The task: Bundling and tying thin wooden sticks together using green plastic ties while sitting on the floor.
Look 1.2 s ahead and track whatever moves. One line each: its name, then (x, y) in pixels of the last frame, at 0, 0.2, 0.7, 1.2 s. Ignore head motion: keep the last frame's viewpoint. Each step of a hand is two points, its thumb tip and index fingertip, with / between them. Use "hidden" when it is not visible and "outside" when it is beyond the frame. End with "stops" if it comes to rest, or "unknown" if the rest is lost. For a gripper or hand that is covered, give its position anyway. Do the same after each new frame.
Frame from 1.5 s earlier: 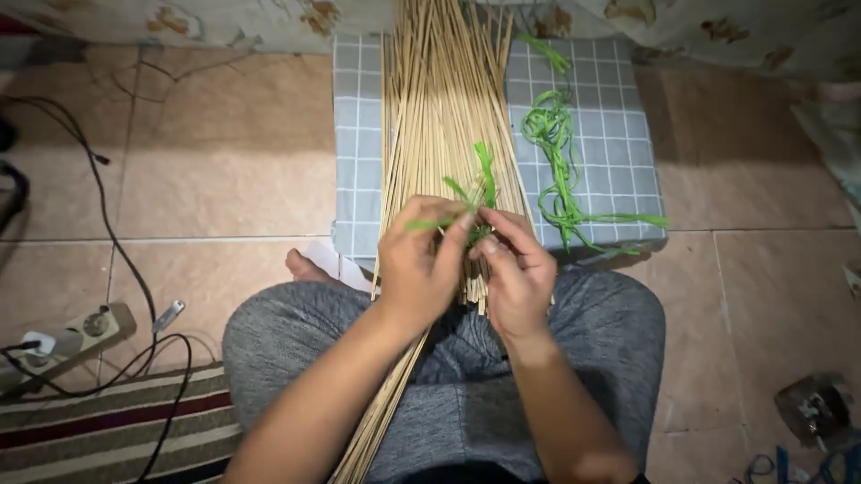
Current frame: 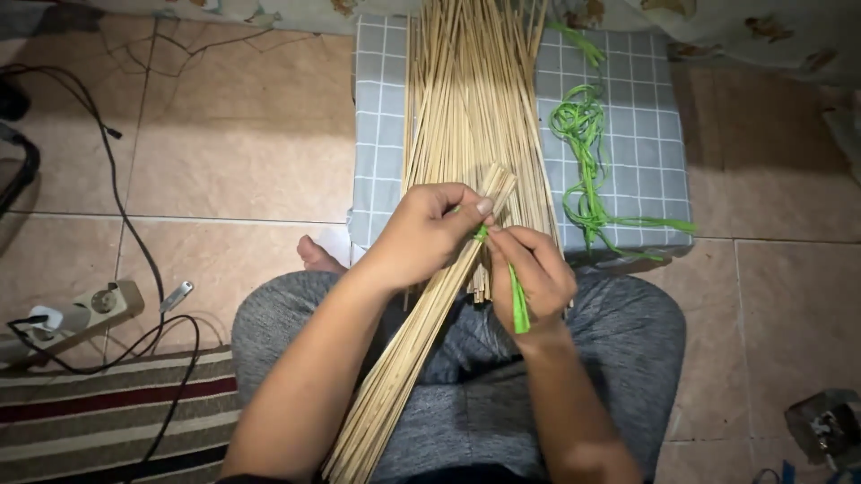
green plastic tie: (484, 234) (502, 222) (511, 219) (511, 212)
left hand: (481, 206)/(487, 225) (484, 216)/(503, 229) (496, 231)/(500, 220) (490, 225)/(493, 217)
right hand: (493, 232)/(488, 232) (505, 237)/(495, 235) (523, 210)/(517, 207) (512, 228)/(567, 170)

